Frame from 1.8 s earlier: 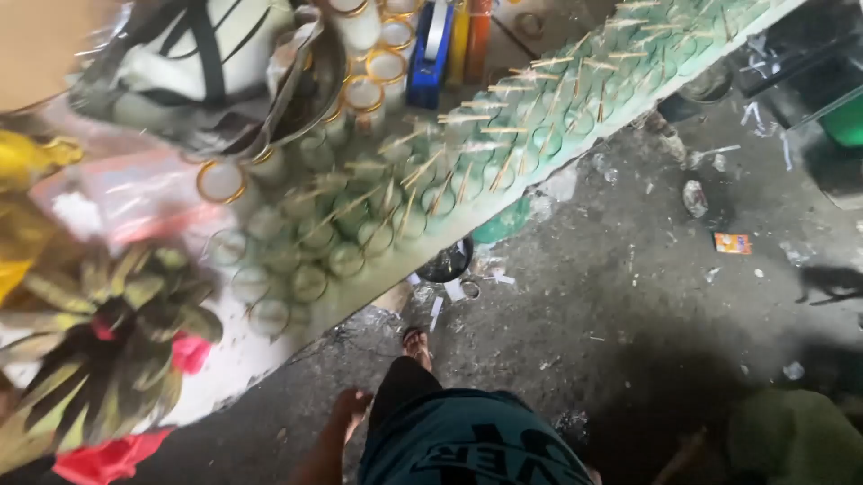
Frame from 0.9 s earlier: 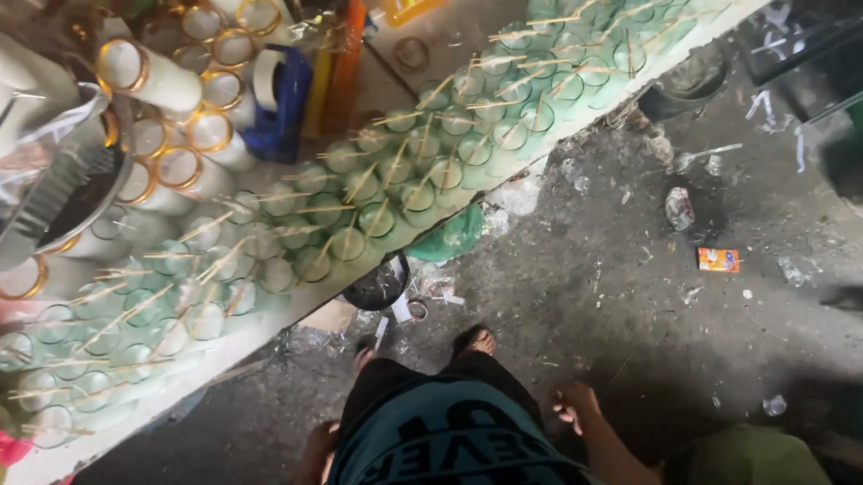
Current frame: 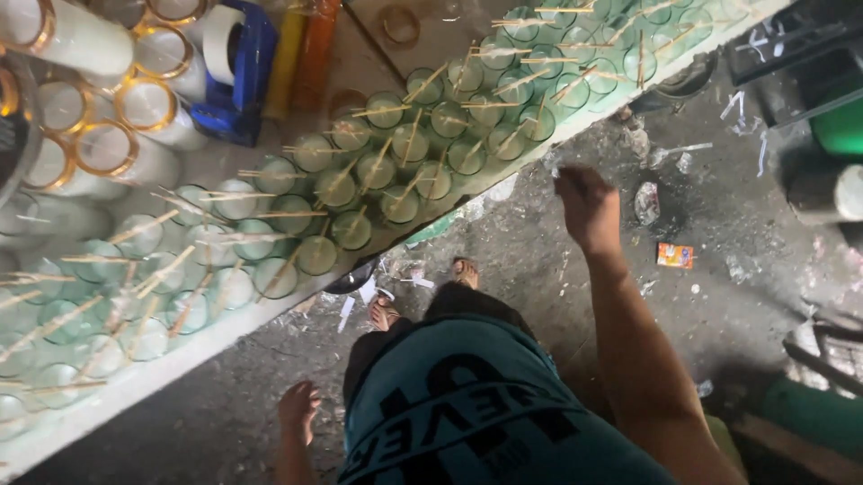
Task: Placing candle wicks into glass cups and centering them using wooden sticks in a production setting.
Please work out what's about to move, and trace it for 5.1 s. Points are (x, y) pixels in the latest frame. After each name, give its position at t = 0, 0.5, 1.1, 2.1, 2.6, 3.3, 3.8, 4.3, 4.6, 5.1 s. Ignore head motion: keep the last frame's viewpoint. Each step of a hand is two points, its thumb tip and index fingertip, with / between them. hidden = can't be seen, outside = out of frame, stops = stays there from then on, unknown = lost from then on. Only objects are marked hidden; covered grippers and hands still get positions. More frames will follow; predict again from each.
left hand: (318, 390)/(317, 376) (390, 424)/(388, 429) (385, 399)/(387, 402) (401, 419)/(406, 423) (396, 411)/(396, 411) (395, 416)/(396, 419) (399, 420)/(398, 419) (395, 422)/(399, 422) (395, 423)/(399, 424) (386, 406)/(384, 411)
right hand: (558, 182)/(556, 177) (603, 88)/(599, 74) (581, 97)/(581, 85) (529, 101)/(515, 95) (528, 86)/(516, 85) (487, 102)/(485, 102) (450, 113)/(451, 117) (456, 128)/(453, 130) (455, 126)/(453, 126) (536, 138)/(536, 128)

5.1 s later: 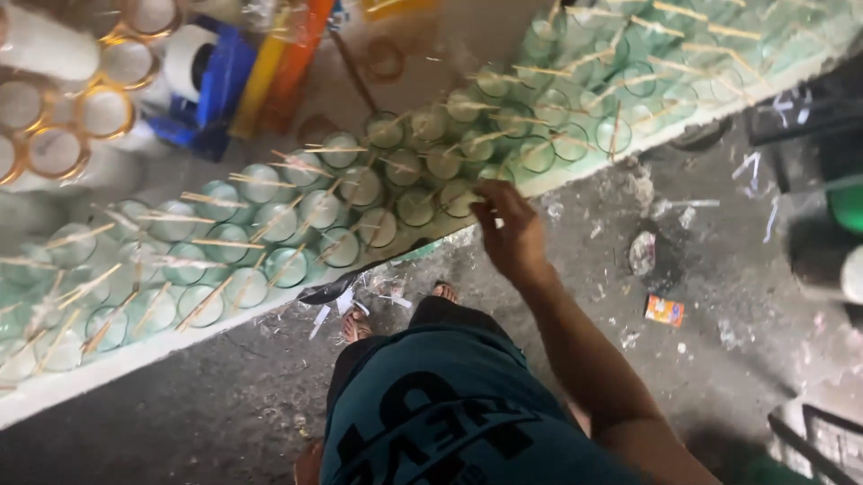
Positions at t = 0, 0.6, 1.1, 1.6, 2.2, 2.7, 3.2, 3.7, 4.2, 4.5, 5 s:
thin wooden wick stick: (542, 145) (570, 129) (544, 140) stops
left hand: (326, 430)/(326, 433) (344, 400)/(344, 398) (341, 423)/(344, 423) (344, 402)/(345, 400) (441, 377)/(441, 377) (456, 368)/(452, 371) (451, 365)/(451, 368) (447, 365)/(448, 368) (459, 373)/(457, 377) (452, 366)/(452, 369) (454, 365)/(455, 369)
right hand: (476, 201)/(476, 191) (588, 139)/(590, 126) (576, 131)/(573, 133) (576, 180)/(571, 168) (724, 102)/(725, 93) (685, 92)/(669, 81) (687, 83)/(684, 73) (684, 46)/(668, 33) (683, 44)/(667, 47) (679, 49)/(666, 47) (655, 66)/(656, 59)

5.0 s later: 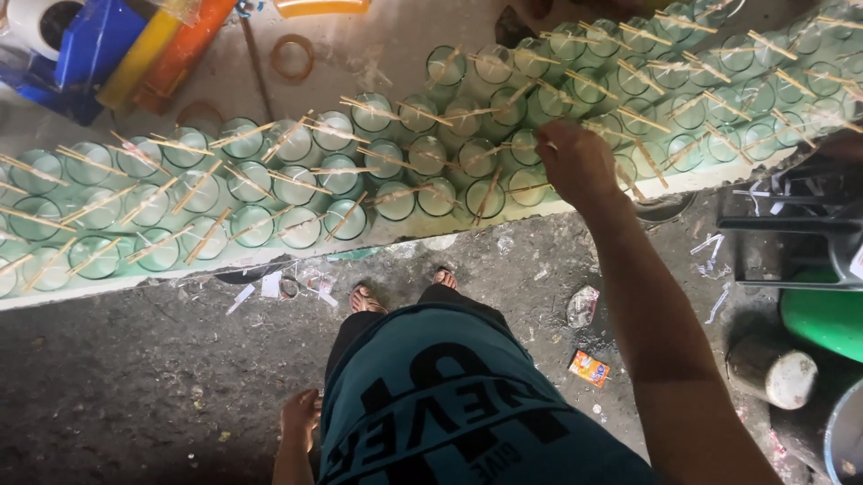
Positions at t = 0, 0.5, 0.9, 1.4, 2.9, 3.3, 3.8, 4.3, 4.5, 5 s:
left hand: (315, 386)/(319, 390) (309, 382)/(310, 382) (309, 389)/(312, 391) (310, 389)/(309, 385) (308, 392)/(314, 393) (306, 350)/(305, 344) (400, 366)/(399, 362) (425, 334)/(423, 333) (428, 325)/(422, 322) (412, 357)/(411, 357)
right hand: (538, 145)/(540, 139) (483, 158)/(471, 157) (475, 158)/(466, 155) (474, 158)/(435, 130) (534, 217)/(534, 205) (589, 253)/(594, 243) (715, 169)/(728, 156) (695, 153)/(713, 129) (696, 155)/(702, 133) (690, 148)/(679, 147)

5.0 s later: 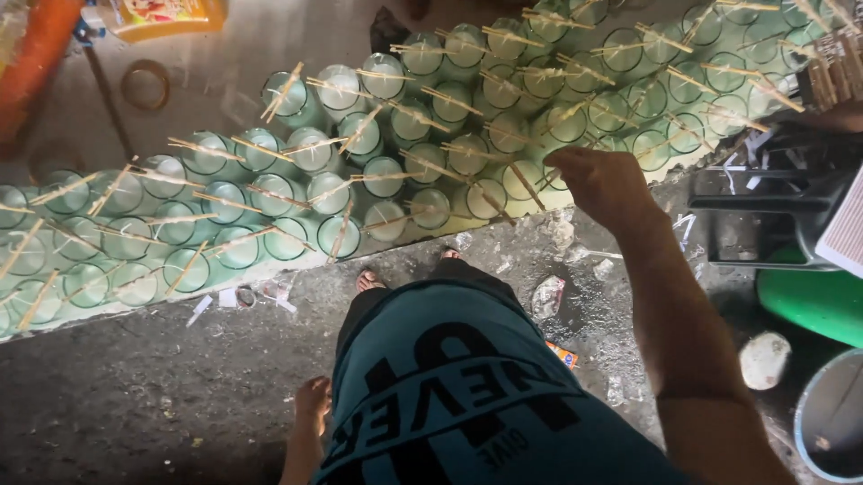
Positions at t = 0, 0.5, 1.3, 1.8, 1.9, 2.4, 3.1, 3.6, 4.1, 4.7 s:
left hand: (329, 378)/(332, 376) (324, 369)/(329, 366) (327, 376)/(329, 374) (328, 381)/(329, 381) (326, 380)/(328, 380) (333, 380)/(335, 378) (350, 382)/(351, 379) (360, 375)/(360, 371) (367, 340)/(360, 334) (592, 216)/(583, 207)
right hand: (559, 166)/(548, 164) (562, 174)/(552, 159) (570, 132)/(561, 115) (580, 136)/(554, 118) (585, 138)/(553, 117) (575, 143)/(556, 120) (582, 145)/(562, 129) (594, 136)/(561, 124) (583, 118)/(570, 100) (597, 105)/(581, 92)

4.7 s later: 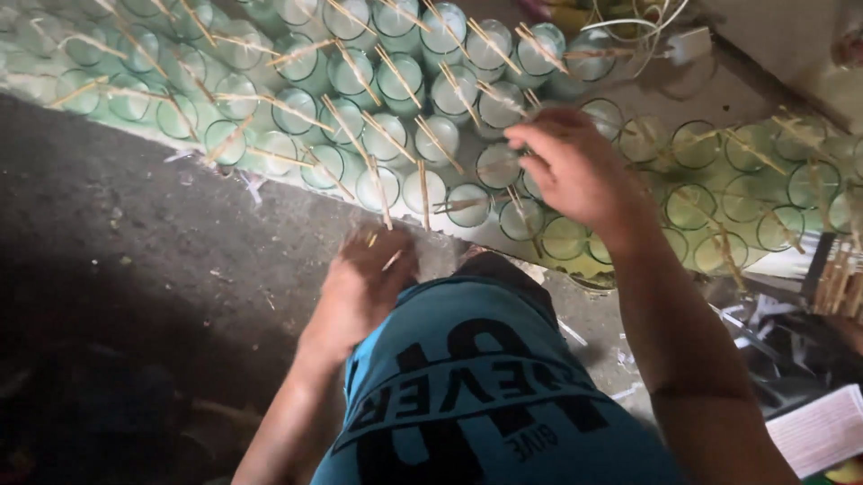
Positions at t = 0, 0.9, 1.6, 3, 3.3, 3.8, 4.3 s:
split wooden wick stick: (465, 205) (480, 175) hidden (461, 206) stops
left hand: (419, 257)/(417, 244) (500, 191)/(481, 171) (510, 189)/(481, 174) (372, 237)/(361, 220) (371, 236)/(362, 218) (372, 239)/(362, 219) (365, 250)/(354, 232)
right hand: (523, 159)/(507, 136) (521, 178)/(494, 157) (537, 161)/(515, 140) (687, 197)/(699, 193) (692, 196)/(707, 190) (722, 176)/(720, 170) (689, 156)/(690, 130)

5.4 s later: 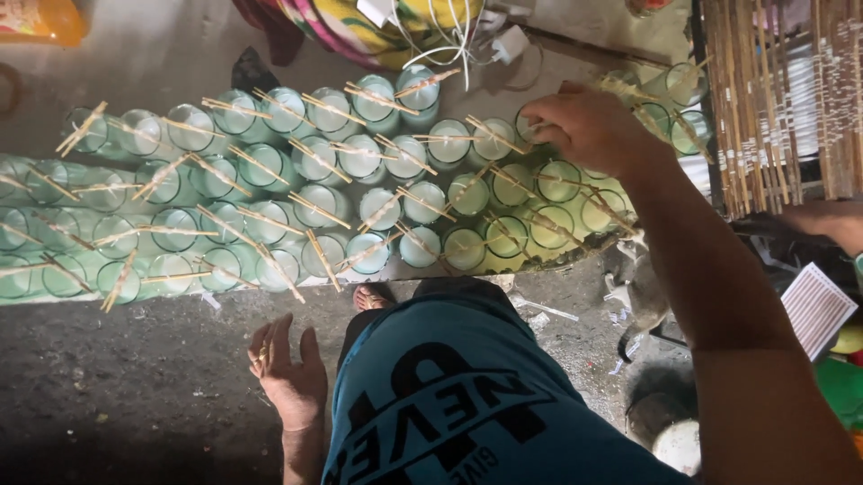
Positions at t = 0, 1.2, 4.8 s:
right hand: (537, 138)/(524, 116) (597, 103)/(588, 92) (717, 94)/(720, 76)

